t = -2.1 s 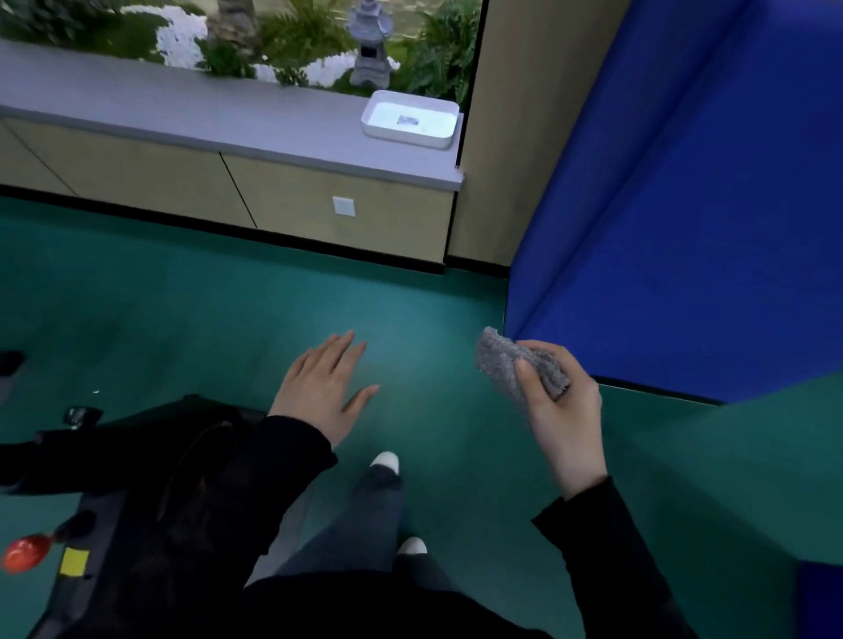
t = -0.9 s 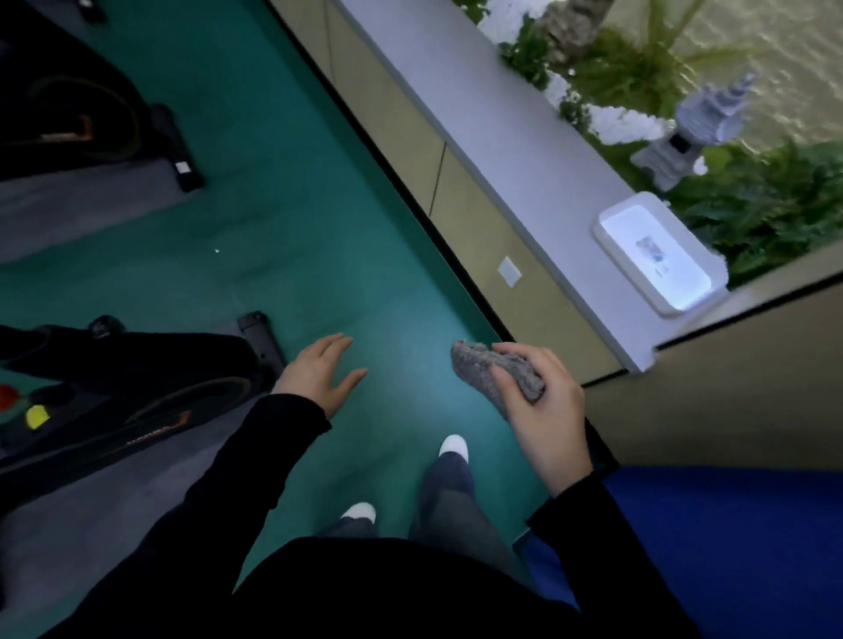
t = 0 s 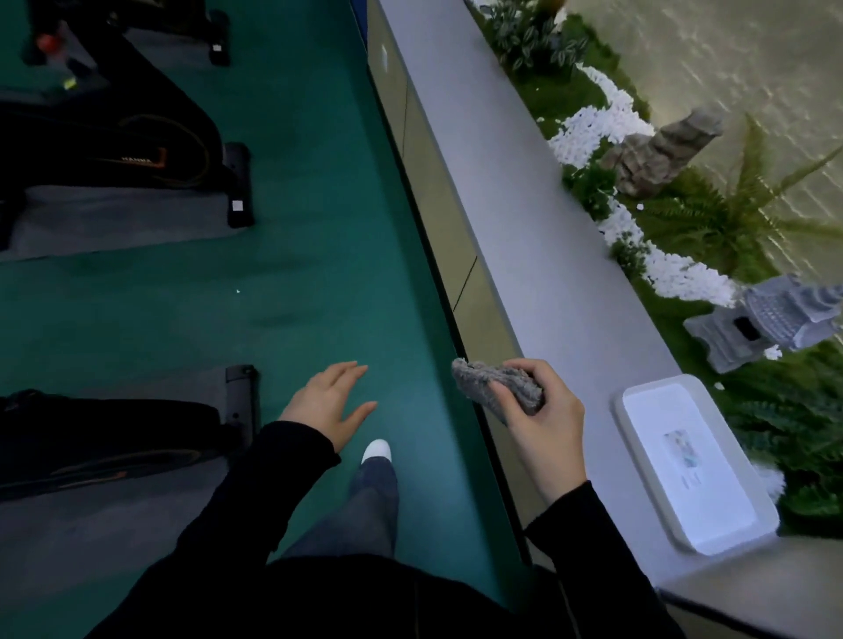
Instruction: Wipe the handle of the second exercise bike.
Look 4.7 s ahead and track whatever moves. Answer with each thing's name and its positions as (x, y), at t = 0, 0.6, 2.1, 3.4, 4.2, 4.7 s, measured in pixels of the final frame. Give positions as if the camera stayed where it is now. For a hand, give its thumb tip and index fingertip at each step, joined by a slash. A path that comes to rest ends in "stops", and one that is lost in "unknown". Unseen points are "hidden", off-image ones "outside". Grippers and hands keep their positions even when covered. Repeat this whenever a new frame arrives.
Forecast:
grey cleaning cloth: (494, 385) (439, 179) (121, 5) outside outside outside
left hand: (373, 399)/(363, 361) (341, 227)/(326, 218) (108, 114)/(80, 126) outside outside outside
right hand: (492, 385)/(498, 373) (438, 183)/(438, 168) (122, 9)/outside outside outside outside

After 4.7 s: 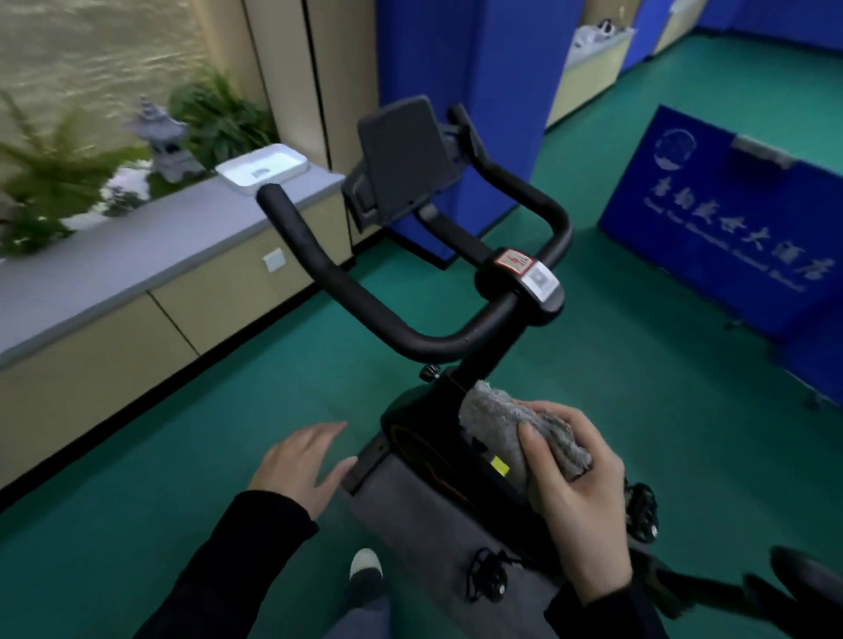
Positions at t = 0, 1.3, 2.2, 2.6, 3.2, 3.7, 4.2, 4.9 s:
grey cleaning cloth: (516, 431) (243, 179) (262, 174) (278, 184) (300, 208) (309, 209) (316, 235) (277, 214)
left hand: (354, 449)/(346, 409) (267, 213)/(261, 212) (270, 214)/(258, 211) (268, 211)/(257, 207) (257, 208)/(250, 189) (250, 198)/(248, 182) (250, 200)/(257, 192) (261, 203)/(252, 187)
right hand: (520, 426)/(515, 416) (240, 178)/(218, 179) (264, 177)/(249, 170) (263, 181)/(269, 179) (292, 206)/(287, 197) (299, 205)/(286, 202) (310, 229)/(301, 219) (271, 205)/(277, 202)

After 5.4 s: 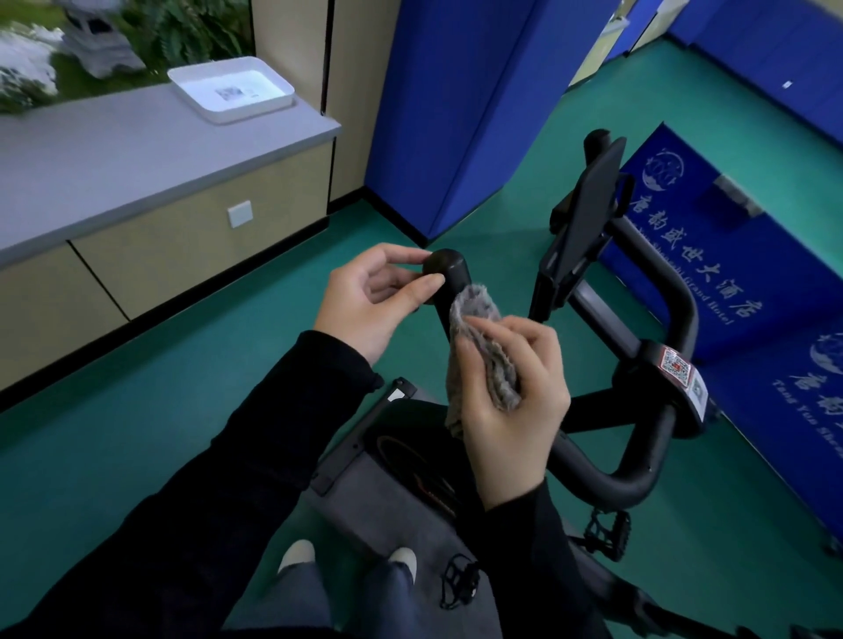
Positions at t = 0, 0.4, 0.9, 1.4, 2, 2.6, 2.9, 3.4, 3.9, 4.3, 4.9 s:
grey cleaning cloth: (481, 353) (480, 368) (503, 301) (511, 267) (425, 315) (423, 298) (441, 312) (467, 328) (524, 364) (539, 379) (541, 395)
left hand: (439, 281)/(434, 261) (440, 281)/(432, 260) (441, 288)/(439, 254) (476, 349)/(456, 333) (471, 350)/(451, 344) (468, 343)/(452, 343) (468, 345)/(461, 349) (406, 352)/(409, 329) (481, 313)/(478, 305) (496, 306)/(476, 310) (489, 304)/(473, 312)
right hand: (471, 339)/(473, 325) (468, 361)/(470, 347) (498, 288)/(486, 277) (510, 258)/(490, 245) (432, 328)/(446, 346) (427, 304)/(445, 327) (439, 308)/(466, 334) (502, 331)/(474, 341) (515, 374)/(501, 351) (536, 381)/(522, 369) (515, 383)/(502, 385)

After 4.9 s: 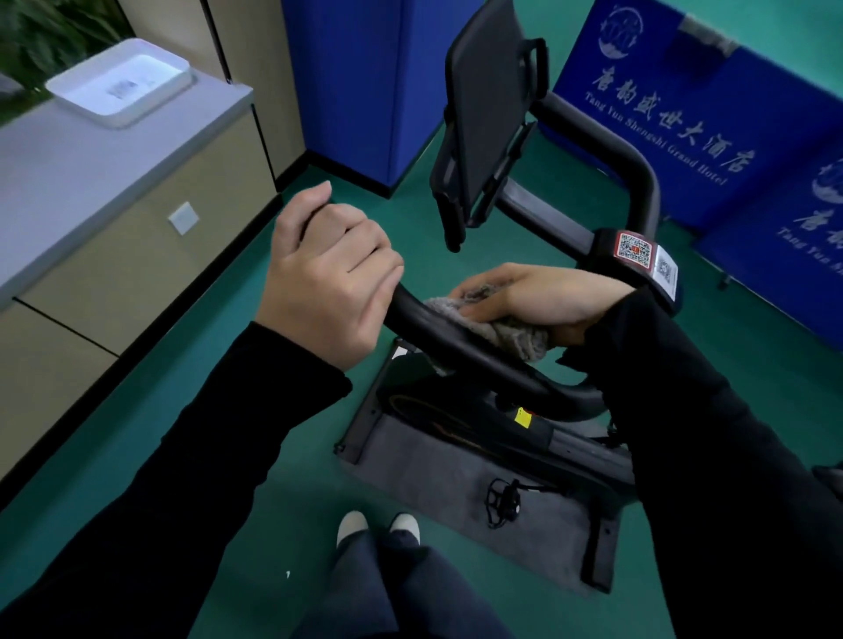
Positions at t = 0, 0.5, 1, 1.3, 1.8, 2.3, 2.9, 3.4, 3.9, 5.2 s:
grey cleaning cloth: (485, 324) (496, 326) (526, 358) (524, 386) (463, 389) (436, 363) (431, 363) (403, 374) (394, 374) (550, 410)
left hand: (386, 244)/(379, 258) (385, 246)/(378, 261) (391, 250)/(381, 260) (393, 250)/(381, 263) (396, 255)/(382, 264) (394, 255)/(385, 263) (395, 259)/(387, 259) (397, 261)/(388, 258) (393, 258)/(388, 258) (485, 348)/(482, 330)
right hand: (456, 320)/(441, 325) (465, 321)/(456, 328) (524, 363)/(514, 337) (512, 385)/(529, 373) (473, 379)/(490, 371) (437, 360)/(452, 349) (436, 358)/(454, 342) (420, 366)/(450, 369) (410, 360)/(432, 350) (546, 399)/(555, 386)

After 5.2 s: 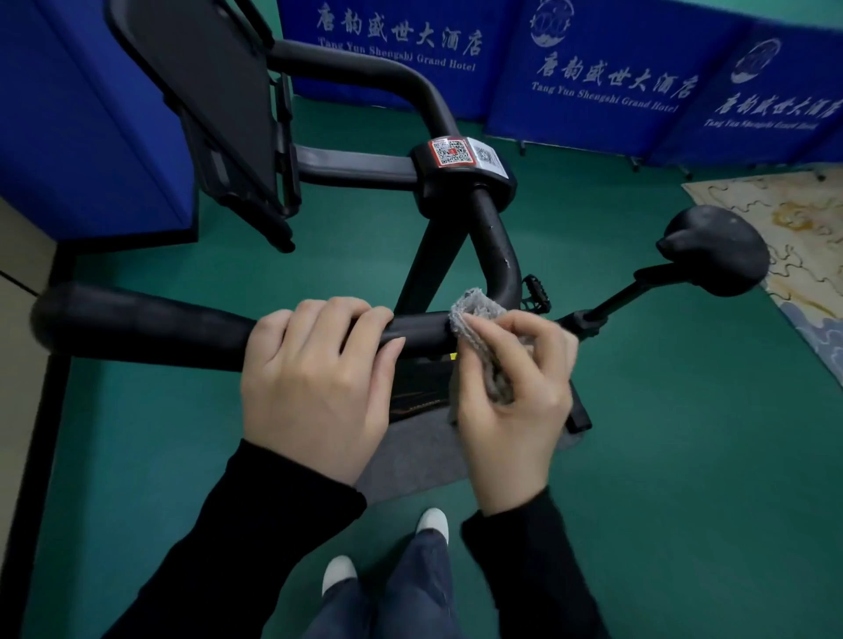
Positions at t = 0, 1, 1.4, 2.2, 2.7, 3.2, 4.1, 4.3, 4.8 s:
grey cleaning cloth: (481, 340) (485, 293) (495, 285) (532, 294) (499, 360) (516, 338) (522, 265) (505, 209) (513, 224)
left hand: (389, 328)/(374, 311) (389, 323)/(371, 313) (432, 298)/(416, 312) (433, 301)/(415, 315) (433, 301)/(415, 310) (430, 289)/(421, 307) (503, 277)/(485, 299) stops
right hand: (471, 333)/(471, 316) (439, 300)/(430, 306) (489, 280)/(476, 274) (533, 278)/(531, 259) (509, 318)/(481, 303) (515, 305)/(494, 291) (509, 264)/(502, 258) (497, 212)/(487, 206) (505, 223)/(502, 202)

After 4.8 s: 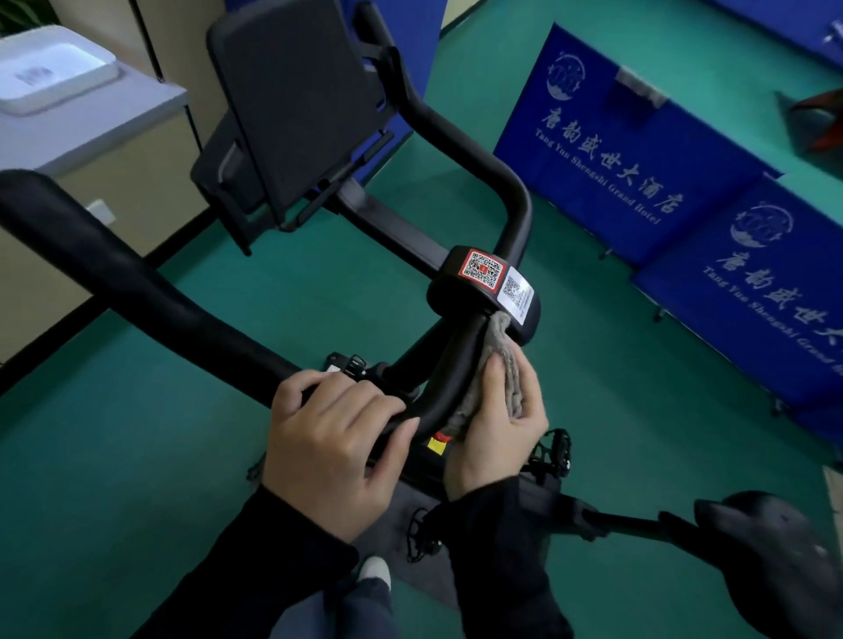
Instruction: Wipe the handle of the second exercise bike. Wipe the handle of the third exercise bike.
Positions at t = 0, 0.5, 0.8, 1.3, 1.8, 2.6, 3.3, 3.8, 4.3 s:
grey cleaning cloth: (494, 369) (442, 433) (471, 449) (448, 346) (438, 354) (489, 364) (296, 614) hidden hidden
left hand: (409, 403)/(393, 407) (410, 398)/(394, 402) (416, 402)/(397, 406) (416, 408)/(384, 419) (411, 410)/(380, 420) (421, 439)/(389, 403) outside unknown
right hand: (488, 362)/(496, 342) (453, 389)/(426, 369) (469, 414)/(452, 401) (451, 338)/(436, 348) (427, 359)/(419, 359) (469, 353)/(454, 348) (262, 609)/(224, 623) unknown

